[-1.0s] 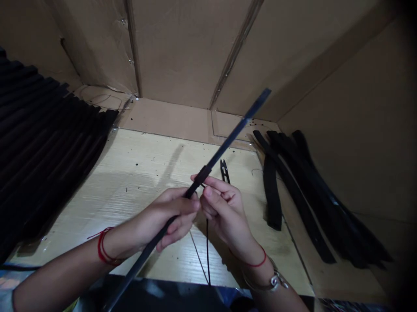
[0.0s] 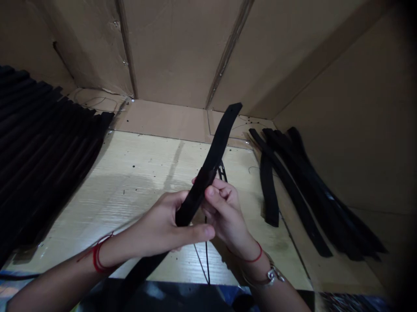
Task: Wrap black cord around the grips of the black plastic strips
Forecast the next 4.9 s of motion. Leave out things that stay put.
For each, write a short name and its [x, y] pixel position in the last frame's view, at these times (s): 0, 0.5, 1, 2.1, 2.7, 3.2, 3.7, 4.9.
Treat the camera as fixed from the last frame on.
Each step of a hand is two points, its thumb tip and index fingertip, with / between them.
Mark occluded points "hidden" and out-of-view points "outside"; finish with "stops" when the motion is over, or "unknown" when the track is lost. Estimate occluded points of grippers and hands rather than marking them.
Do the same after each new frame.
curved black plastic strip: [194, 197] [189, 197] [194, 195] [199, 197] [189, 192] [198, 209] [191, 192] [191, 190]
black cord: [207, 251] [204, 247] [208, 242] [209, 244] [208, 241] [203, 255] [205, 242] [205, 245]
left hand: [213, 226]/[201, 220] [199, 210]/[190, 227] [186, 187]/[189, 227] [197, 195]/[203, 221] [199, 206]/[194, 203] [208, 234]/[209, 224] [198, 197]/[199, 213] [192, 190]/[195, 220]
right hand: [205, 186]/[196, 184] [201, 189]/[199, 191] [207, 194]/[196, 188] [209, 192]/[193, 184] [200, 184]/[199, 191] [208, 203]/[189, 188] [202, 184]/[195, 187] [199, 187]/[197, 199]

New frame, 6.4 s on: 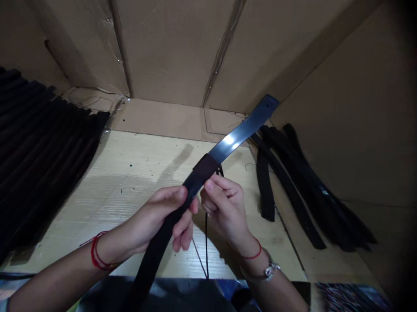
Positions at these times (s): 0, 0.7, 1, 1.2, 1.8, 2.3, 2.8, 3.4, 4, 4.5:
curved black plastic strip: [192, 185] [236, 93] [223, 86] [238, 71] [214, 86] [203, 85] [201, 83] [201, 82] [201, 91] [202, 83]
black cord: [207, 240] [227, 178] [237, 149] [234, 162] [232, 167] [227, 170] [221, 173] [222, 173] [222, 171] [218, 169]

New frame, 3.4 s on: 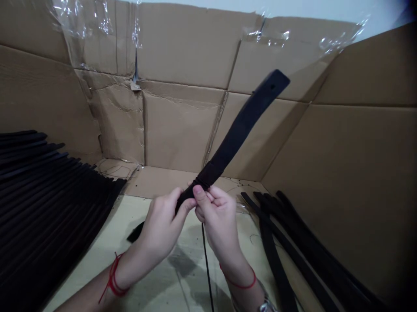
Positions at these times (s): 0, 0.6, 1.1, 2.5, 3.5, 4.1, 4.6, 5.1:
curved black plastic strip: [192, 190] [193, 193] [193, 189] [195, 183] [194, 192] [199, 190] [201, 186] [208, 195]
black cord: [207, 258] [207, 256] [205, 254] [207, 254] [213, 252] [214, 258] [214, 254] [223, 259]
left hand: [199, 195]/[189, 213] [192, 188]/[188, 214] [197, 193]/[189, 212] [195, 190]/[192, 206] [196, 189]/[188, 215] [198, 195]/[197, 215] [196, 193]/[189, 220] [209, 201]/[202, 227]
right hand: [197, 186]/[191, 190] [195, 187]/[187, 186] [196, 185]/[191, 192] [197, 184]/[192, 193] [196, 186]/[196, 191] [202, 184]/[202, 199] [199, 189]/[192, 193] [210, 182]/[205, 187]

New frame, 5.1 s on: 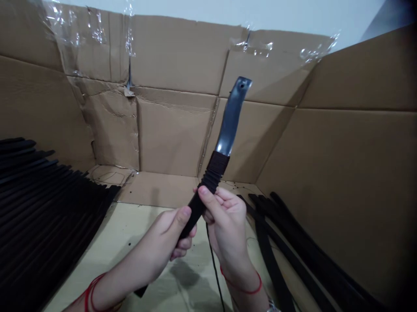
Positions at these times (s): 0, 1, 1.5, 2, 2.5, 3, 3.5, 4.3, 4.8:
curved black plastic strip: [200, 199] [203, 202] [200, 195] [198, 198] [183, 198] [87, 166] [142, 183] [166, 193] [163, 207]
black cord: [214, 265] [223, 268] [218, 264] [231, 282] [206, 273] [153, 251] [157, 278] [175, 269] [189, 287]
left hand: [200, 205]/[195, 233] [190, 204]/[186, 235] [199, 215]/[181, 220] [189, 205]/[183, 231] [183, 197]/[182, 222] [81, 155]/[90, 181] [139, 169]/[142, 198] [171, 191]/[163, 214] [161, 185]/[168, 228]
right hand: [201, 186]/[197, 192] [213, 189]/[200, 194] [214, 189]/[199, 183] [204, 188]/[193, 197] [178, 201]/[173, 208] unknown

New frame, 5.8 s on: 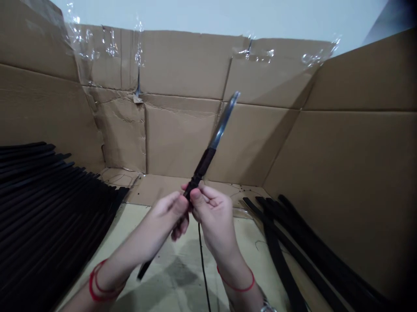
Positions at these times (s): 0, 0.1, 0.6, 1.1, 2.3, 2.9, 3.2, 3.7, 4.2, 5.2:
curved black plastic strip: [191, 188] [190, 187] [199, 188] [188, 202] [189, 201] [207, 202] [213, 204] [196, 201] [200, 193] [198, 194]
black cord: [202, 260] [203, 259] [212, 266] [207, 262] [213, 263] [226, 263] [229, 266] [218, 261] [216, 257] [214, 260]
left hand: [189, 191]/[187, 212] [190, 190]/[187, 210] [191, 193]/[189, 209] [186, 192]/[189, 223] [187, 191]/[189, 224] [201, 205]/[195, 234] [214, 218]/[202, 240] [200, 213]/[193, 240] [192, 195]/[195, 222] [193, 197]/[188, 220]
right hand: [190, 186]/[181, 189] [189, 187]/[184, 191] [189, 189]/[186, 188] [189, 190]/[180, 199] [188, 194]/[177, 192] [218, 184]/[206, 185] [229, 185]/[212, 187] [204, 183]/[203, 200] [210, 185]/[196, 180] [205, 184]/[196, 191]

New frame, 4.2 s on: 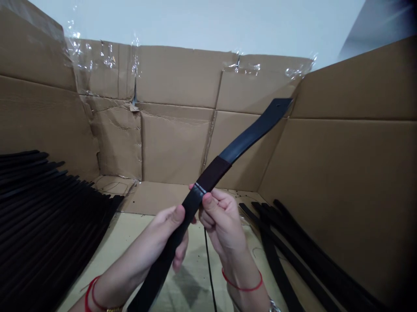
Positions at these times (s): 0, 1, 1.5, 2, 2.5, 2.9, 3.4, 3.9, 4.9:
curved black plastic strip: [194, 199] [191, 201] [190, 209] [184, 206] [190, 195] [186, 209] [191, 208] [196, 210] [194, 202]
black cord: [209, 264] [206, 267] [210, 268] [203, 270] [205, 269] [208, 270] [210, 269] [219, 270] [215, 268]
left hand: [186, 202]/[189, 230] [186, 204]/[182, 228] [193, 212]/[187, 240] [189, 213]/[186, 237] [189, 207]/[183, 227] [182, 201]/[184, 236] [189, 210]/[189, 239] [185, 216]/[185, 252] [185, 206]/[181, 239]
right hand: [202, 191]/[189, 186] [197, 191]/[189, 198] [193, 197]/[185, 201] [185, 200]/[180, 201] [190, 196]/[182, 195] [189, 199]/[176, 195] [199, 190]/[197, 199] [218, 203]/[191, 198] [206, 197]/[188, 196]

